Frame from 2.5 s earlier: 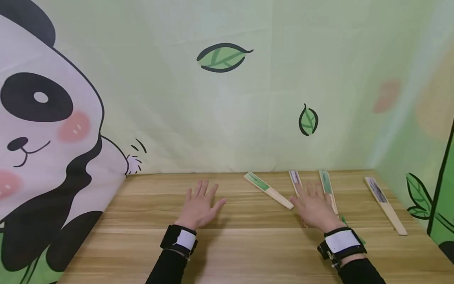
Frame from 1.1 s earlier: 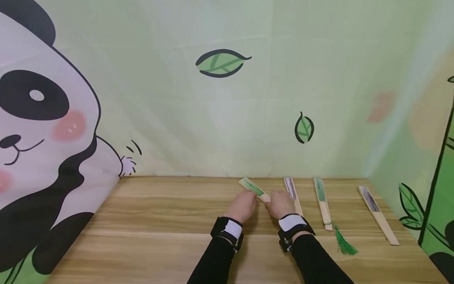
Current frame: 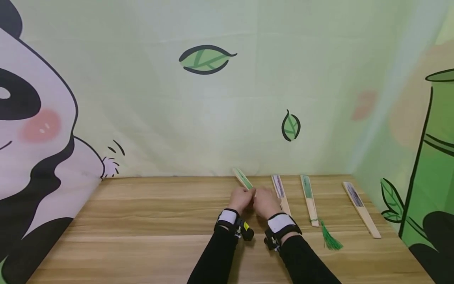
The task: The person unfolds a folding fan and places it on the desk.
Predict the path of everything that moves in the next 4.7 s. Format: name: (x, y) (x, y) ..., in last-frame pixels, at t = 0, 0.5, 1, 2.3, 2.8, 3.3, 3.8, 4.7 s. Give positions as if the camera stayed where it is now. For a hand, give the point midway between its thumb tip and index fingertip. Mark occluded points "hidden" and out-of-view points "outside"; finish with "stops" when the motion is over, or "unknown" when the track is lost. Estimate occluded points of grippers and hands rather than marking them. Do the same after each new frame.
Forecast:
green folding fan with branch painting: (252, 189) (252, 187) (248, 190) (242, 191) (239, 185) (240, 181) (243, 174) (248, 165)
left hand: (249, 189) (251, 186) (248, 188) (235, 189) (230, 186) (225, 186) (223, 183) (218, 175)
right hand: (251, 195) (251, 193) (246, 192) (240, 193) (243, 190) (249, 189) (258, 185) (264, 179)

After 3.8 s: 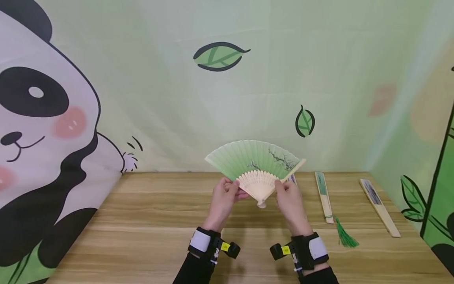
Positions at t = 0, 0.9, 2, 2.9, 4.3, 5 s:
green folding fan with branch painting: (255, 169) (261, 160) (261, 163) (183, 176) (158, 194) (157, 195)
left hand: (236, 178) (230, 171) (227, 170) (159, 187) (137, 207) (142, 194)
right hand: (271, 181) (277, 175) (278, 178) (200, 185) (174, 200) (180, 195)

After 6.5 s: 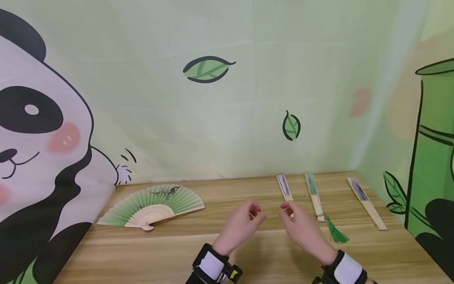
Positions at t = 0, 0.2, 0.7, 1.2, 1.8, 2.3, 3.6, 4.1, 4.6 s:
lilac folding fan with pink blossoms: (287, 196) (287, 196) (287, 196) (287, 196) (283, 197) (285, 197) (276, 196) (265, 194) (256, 200)
left hand: (259, 207) (265, 207) (269, 202) (281, 201) (281, 201) (279, 202) (270, 200) (260, 196) (251, 195)
right hand: (273, 203) (281, 197) (287, 193) (282, 194) (280, 197) (279, 195) (268, 195) (257, 194) (249, 201)

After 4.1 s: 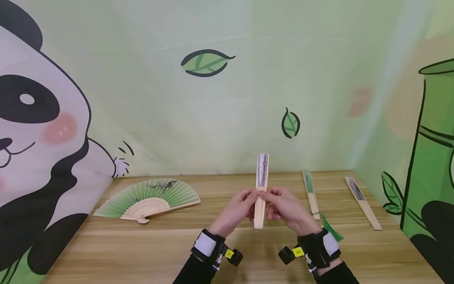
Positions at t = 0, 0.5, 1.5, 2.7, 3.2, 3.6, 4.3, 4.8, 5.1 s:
lilac folding fan with pink blossoms: (261, 191) (251, 197) (250, 187) (248, 175) (247, 166) (249, 165) (255, 161) (249, 170) (247, 185)
left hand: (256, 193) (247, 192) (242, 186) (228, 180) (219, 177) (220, 179) (224, 182) (222, 186) (221, 194)
right hand: (254, 191) (245, 197) (252, 191) (265, 183) (272, 175) (277, 176) (280, 177) (272, 185) (267, 193)

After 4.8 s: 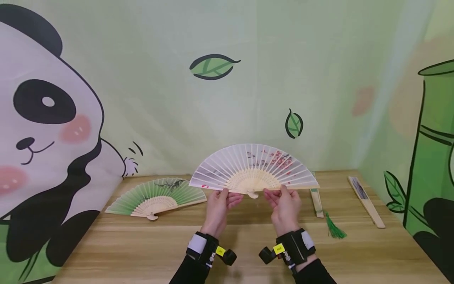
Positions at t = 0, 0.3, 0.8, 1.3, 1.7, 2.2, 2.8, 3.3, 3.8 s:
lilac folding fan with pink blossoms: (254, 169) (250, 184) (251, 192) (255, 190) (257, 189) (256, 190) (254, 185) stops
left hand: (228, 185) (226, 193) (230, 198) (235, 197) (235, 198) (232, 202) (233, 193) (258, 195) (274, 198)
right hand: (276, 183) (271, 191) (271, 195) (274, 195) (273, 196) (273, 197) (283, 200) (306, 201) (314, 196)

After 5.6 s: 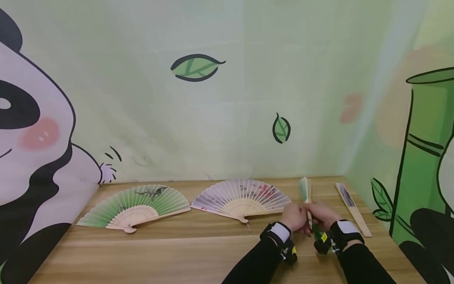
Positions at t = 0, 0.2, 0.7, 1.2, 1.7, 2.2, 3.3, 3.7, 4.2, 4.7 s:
mint folding fan with green tassel: (308, 203) (310, 199) (291, 192) (261, 190) (240, 188) (238, 185) (249, 178) (258, 174) (255, 175) (220, 192)
left hand: (296, 209) (298, 205) (281, 196) (253, 191) (230, 194) (219, 197) (221, 195) (226, 195) (221, 200) (190, 217)

